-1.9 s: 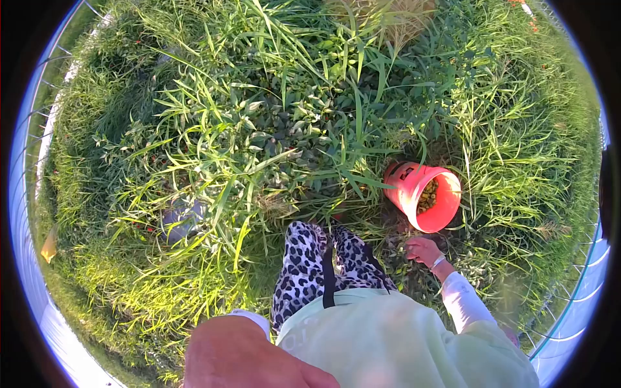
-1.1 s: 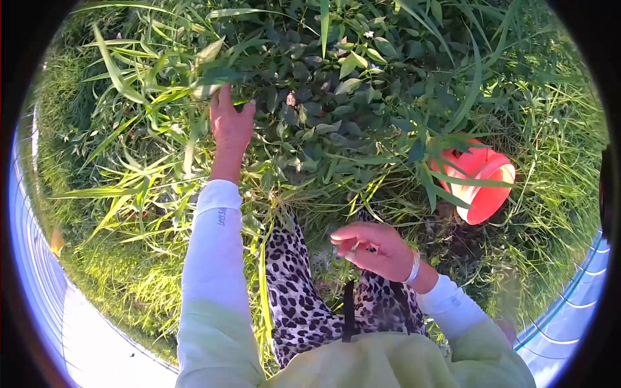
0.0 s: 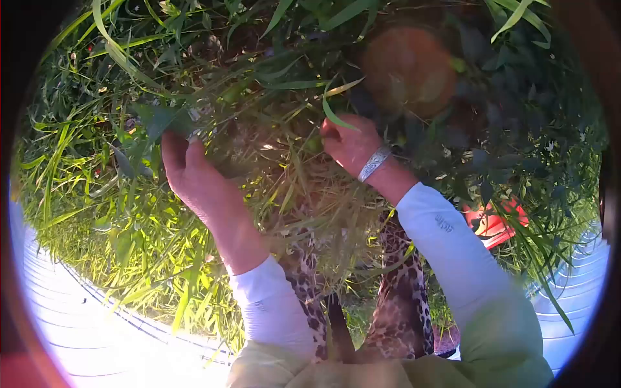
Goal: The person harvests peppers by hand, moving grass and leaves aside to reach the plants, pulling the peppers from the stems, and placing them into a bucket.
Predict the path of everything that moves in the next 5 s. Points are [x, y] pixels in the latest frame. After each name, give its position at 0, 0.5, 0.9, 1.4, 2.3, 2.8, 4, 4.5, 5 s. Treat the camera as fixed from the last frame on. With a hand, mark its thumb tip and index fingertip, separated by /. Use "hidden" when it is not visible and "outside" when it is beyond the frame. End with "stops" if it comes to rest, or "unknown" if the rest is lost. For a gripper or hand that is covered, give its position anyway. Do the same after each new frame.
bunch of long grass blades: [180, 116] [176, 115] [177, 112] [225, 108] [220, 110] [224, 109] [221, 110] [220, 102] [242, 91]
handful of green peppers: [312, 145] [308, 155] [326, 205] hidden hidden hidden hidden [300, 123] hidden
left hand: [198, 140]/[177, 126] [185, 143]/[182, 128] [185, 134]/[169, 123] [256, 130]/[212, 94] [221, 126]/[206, 104] [224, 126]/[209, 103] [220, 123]/[207, 108] [225, 122]/[216, 111] [235, 114]/[229, 101]
right hand: [330, 137]/[324, 122] [304, 162]/[311, 145] [323, 200]/[326, 191] [338, 136]/[333, 146] [342, 136]/[338, 132] [344, 158]/[348, 158] [344, 137]/[343, 133] [285, 125]/[290, 109] [290, 131]/[291, 123]

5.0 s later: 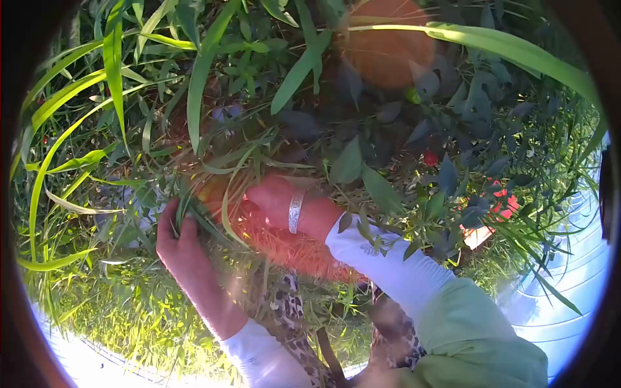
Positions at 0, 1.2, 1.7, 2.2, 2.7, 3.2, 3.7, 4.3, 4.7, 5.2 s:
bunch of long grass blades: [186, 204] [182, 205] [198, 195] [246, 180] hidden hidden hidden hidden hidden hidden
handful of green peppers: hidden hidden hidden [358, 290] [497, 256] hidden hidden hidden hidden hidden
leafy pepper plant: [437, 155] [437, 155] [437, 155] [437, 155] [437, 155] [437, 155] [449, 95] [394, 129] [371, 99] [368, 100]
left hand: [191, 214]/[182, 197] [183, 206]/[169, 194] [188, 208]/[171, 192] [225, 205]/[184, 181] [337, 362]/[316, 363] [484, 352]/[501, 337] [447, 216]/[472, 155] [398, 223]/[391, 202] [367, 238]/[349, 221] [379, 230]/[356, 216]
right hand: [251, 208]/[249, 197] [252, 234]/[230, 219] [305, 234]/[305, 223] [362, 294]/[350, 284] [510, 254]/[499, 247] [458, 328]/[455, 317] [473, 296]/[474, 286] [424, 168]/[425, 166] [429, 167]/[431, 166] [448, 139]/[451, 140]

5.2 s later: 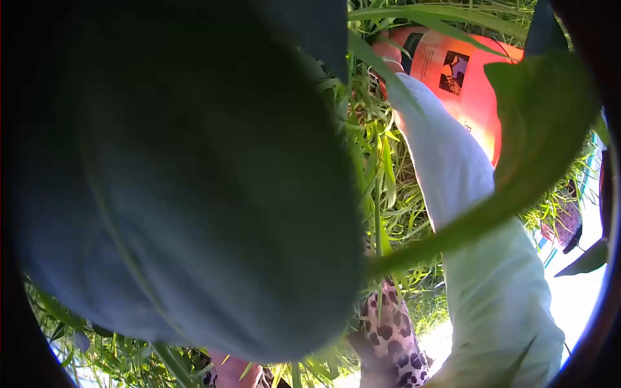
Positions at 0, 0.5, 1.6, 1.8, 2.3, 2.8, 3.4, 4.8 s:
leafy pepper plant: [129, 238] [122, 258] [134, 287] [126, 300] [103, 333] [101, 323] [94, 329] [89, 336]
handful of green peppers: hidden hidden hidden hidden [151, 355] hidden hidden [139, 374]
left hand: [241, 327]/[232, 307] [284, 338]/[293, 300] [157, 316]/[132, 299] [129, 323]/[128, 303] [81, 336]/[86, 306] [81, 334]/[80, 306] [81, 333]/[76, 305] [87, 351]/[80, 321]
right hand: [362, 46]/[372, 41] [529, 153]/[524, 128] [269, 190]/[252, 177] [239, 204]/[228, 194] [185, 247]/[187, 233] [187, 290]/[171, 281] [204, 290]/[192, 289] [130, 382]/[116, 365]

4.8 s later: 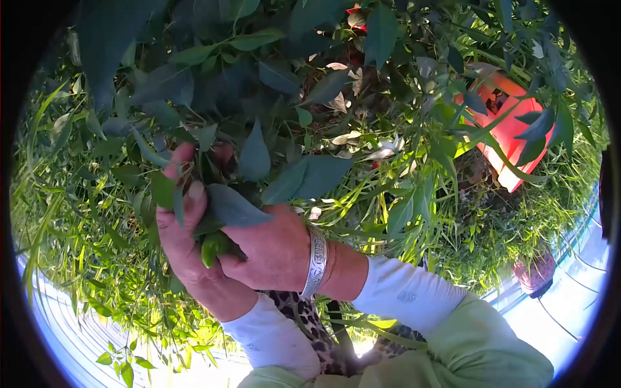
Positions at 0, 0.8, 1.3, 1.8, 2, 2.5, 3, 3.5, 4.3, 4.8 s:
leafy pepper plant: [199, 165] [162, 191] [167, 198] [204, 207] [208, 206] [161, 213] [131, 183] [132, 47] stops
left hand: [186, 184]/[189, 144] [139, 197]/[152, 171] [145, 204]/[165, 181] [200, 203]/[208, 185] [199, 205]/[204, 188] [143, 199]/[158, 177] [160, 210]/[169, 197] [160, 162]/[146, 132] [303, 174]/[272, 109] [271, 151]/[241, 116]
right hand: [224, 247]/[215, 218] [359, 135]/[353, 117] [343, 160]/[336, 141] [241, 261]/[227, 237] [231, 272]/[214, 247] [357, 87]/[342, 69] unknown

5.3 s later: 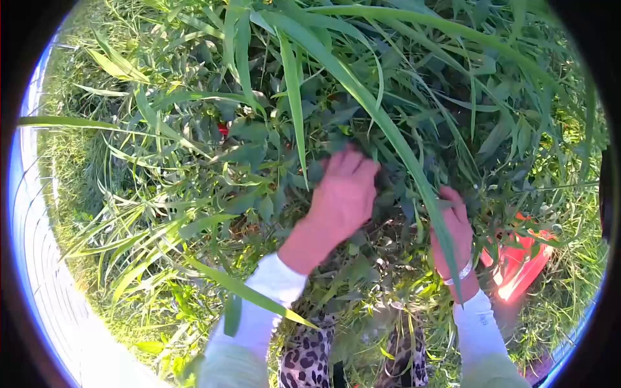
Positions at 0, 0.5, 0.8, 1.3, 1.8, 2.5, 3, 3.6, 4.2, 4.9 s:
handful of green peppers: hidden [407, 278] [303, 291] [128, 177] hidden hidden hidden hidden hidden [280, 188]
flowering pepper plant: [281, 155] [244, 199] [297, 224] [312, 213] [284, 201] [320, 215] [321, 214] [320, 214] [316, 219] [318, 222]
left hand: [363, 183]/[370, 162] [245, 223]/[237, 206] [284, 257]/[276, 239] [316, 257]/[303, 238] [292, 233]/[267, 219] [308, 249]/[307, 247] [310, 250]/[311, 244] [308, 254]/[309, 245] stops
right hand: [435, 223]/[435, 207] [391, 269]/[397, 252] [283, 299]/[273, 268] [129, 170]/[143, 142] [273, 219]/[269, 212] [277, 127]/[265, 121] [284, 150]/[273, 147] [315, 169]/[319, 161] [284, 162]/[276, 160] [273, 204]/[285, 197]

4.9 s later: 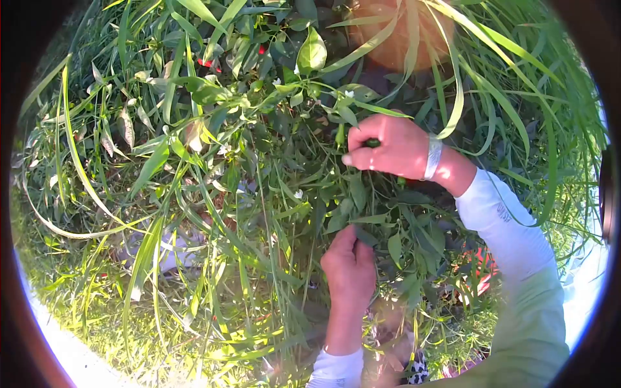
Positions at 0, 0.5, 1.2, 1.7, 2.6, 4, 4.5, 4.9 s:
handful of green peppers: [370, 143] [386, 61] outside outside [263, 35] hidden hidden hidden
flowering pepper plant: [349, 199] [345, 197] [328, 198] [335, 184] [334, 178] [328, 173] [313, 167] [292, 166]
left hand: [362, 243]/[365, 224] [358, 244]/[358, 226] [352, 242]/[350, 226] [345, 239]/[349, 215] [341, 231]/[344, 211] [346, 226]/[348, 213] [320, 233]/[323, 214] [307, 225]/[314, 210]
right hand: [353, 163]/[366, 158] [373, 28]/[362, 23] [262, 111]/[264, 109] outside [241, 23]/[239, 23] outside outside outside

